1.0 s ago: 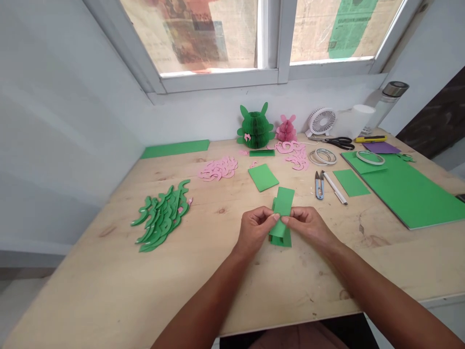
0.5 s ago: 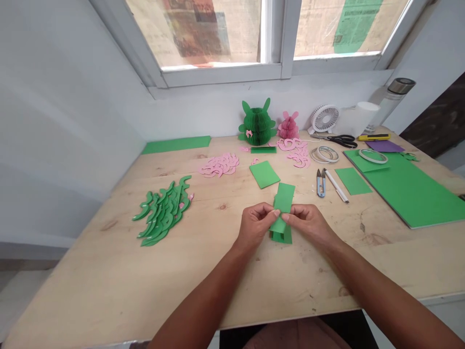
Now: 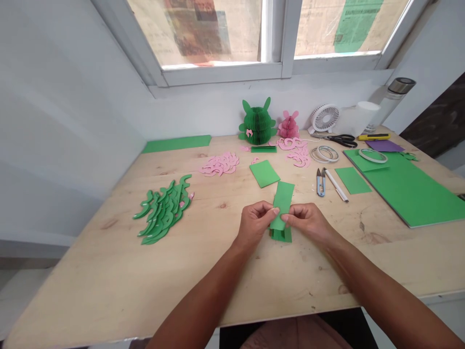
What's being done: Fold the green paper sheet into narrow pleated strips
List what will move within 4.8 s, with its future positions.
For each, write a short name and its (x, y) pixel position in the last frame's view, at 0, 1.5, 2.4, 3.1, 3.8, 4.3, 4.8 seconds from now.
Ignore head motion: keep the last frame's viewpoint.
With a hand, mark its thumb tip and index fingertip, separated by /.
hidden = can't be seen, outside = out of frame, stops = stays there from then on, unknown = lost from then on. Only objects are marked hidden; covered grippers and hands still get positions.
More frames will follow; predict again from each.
folded green paper strip: (282, 206) (276, 200) (283, 205) (289, 199) (290, 198) (291, 198) (285, 201)
right hand: (280, 218)/(287, 226) (278, 220)/(284, 229) (284, 211)/(292, 222) (288, 206)/(292, 214) (290, 204)/(294, 213) (290, 205)/(292, 211) (285, 211)/(290, 219)

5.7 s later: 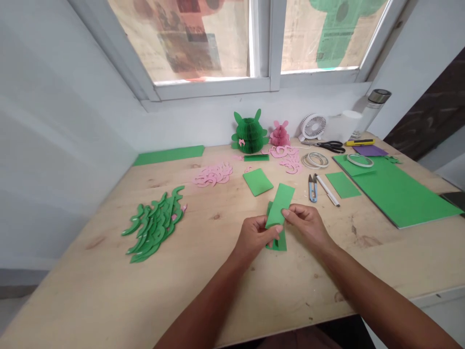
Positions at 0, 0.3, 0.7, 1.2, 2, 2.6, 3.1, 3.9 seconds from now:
folded green paper strip: (280, 207) (278, 208) (276, 211) (292, 198) (279, 207) (285, 212) (280, 208) (285, 230)
left hand: (284, 227)/(277, 237) (283, 227)/(278, 239) (281, 225)/(276, 237) (285, 230)/(280, 232) (281, 225)/(278, 236) (285, 232)/(281, 243) (283, 226)/(278, 237) (269, 225)/(276, 212)
right hand: (283, 211)/(288, 225) (281, 214)/(284, 227) (279, 217)/(280, 231) (295, 201)/(298, 215) (278, 220)/(280, 228) (303, 195)/(303, 202) (283, 212)/(284, 218) (284, 224)/(294, 235)

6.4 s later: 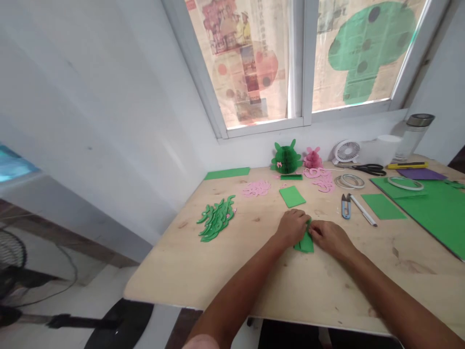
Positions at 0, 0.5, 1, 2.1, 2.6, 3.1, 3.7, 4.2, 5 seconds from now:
small green paper sheet: (292, 197) (292, 197) (292, 197) (292, 197) (285, 233) (300, 278) (304, 295) (311, 296) (311, 295)
left hand: (306, 227)/(309, 224) (292, 213)/(295, 210) unknown
right hand: (312, 230)/(313, 237) (309, 231)/(307, 236) (307, 232)/(307, 238) (307, 229)/(306, 235) (314, 222)/(305, 209) (320, 303)/(308, 299) (328, 317)/(316, 314) (330, 315)/(320, 316) (336, 318)/(331, 318)

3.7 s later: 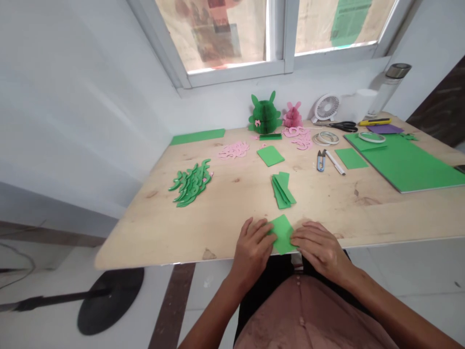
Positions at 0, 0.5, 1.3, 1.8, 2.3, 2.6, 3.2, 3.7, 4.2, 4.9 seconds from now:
left hand: (270, 241)/(278, 240) (279, 244)/(281, 249) (275, 241)/(279, 245) (281, 259)/(289, 246) (290, 263)/(291, 240) (289, 262)/(291, 241) (290, 262)/(291, 239) stops
right hand: (300, 247)/(291, 247) (303, 245)/(295, 247) (307, 246)/(303, 247) (307, 239)/(306, 243) (304, 245)/(294, 233) stops

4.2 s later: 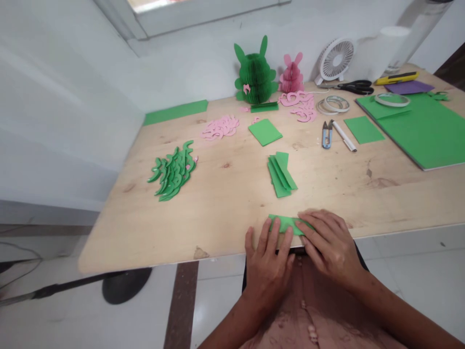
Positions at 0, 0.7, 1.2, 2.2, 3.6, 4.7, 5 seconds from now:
small green paper sheet: (290, 225) (290, 225) (289, 225) (290, 224) (293, 225) (313, 223) (303, 189)
left hand: (291, 253)/(292, 231) (291, 253)/(291, 230) (291, 253)/(291, 230) (292, 252)/(291, 231) (289, 256)/(295, 234) (295, 222)/(300, 222) (305, 186)/(302, 192)
right hand: (306, 238)/(296, 226) (307, 239)/(296, 227) (307, 239)/(296, 229) (303, 245)/(292, 234) (307, 250)/(296, 239) (321, 232)/(317, 218) (315, 179)/(312, 183)

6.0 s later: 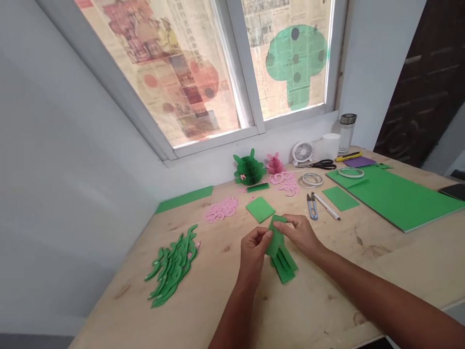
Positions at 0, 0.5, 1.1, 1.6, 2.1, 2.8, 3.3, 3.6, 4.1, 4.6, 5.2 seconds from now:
small green paper sheet: (276, 236) (276, 234) (276, 237) (273, 242) (272, 245) (271, 249) (269, 252) (273, 244) (279, 250) stops
left hand: (275, 233)/(273, 237) (274, 233)/(274, 236) (271, 231)/(269, 234) (271, 231)/(267, 237) (272, 234)/(268, 237) (267, 232)/(266, 236) (264, 231)/(264, 236) (272, 233)/(270, 237) (278, 236)/(277, 243) (280, 240)/(275, 247) (277, 236)/(278, 244)
right hand: (273, 223)/(276, 232) (278, 224)/(281, 235) (277, 226)/(281, 239) (275, 228)/(291, 242) (273, 233)/(279, 246) (272, 235)/(280, 250) (270, 239)/(286, 253) (275, 230)/(289, 244) (274, 231)/(276, 235) (284, 216)/(288, 222) (274, 232)/(280, 239)

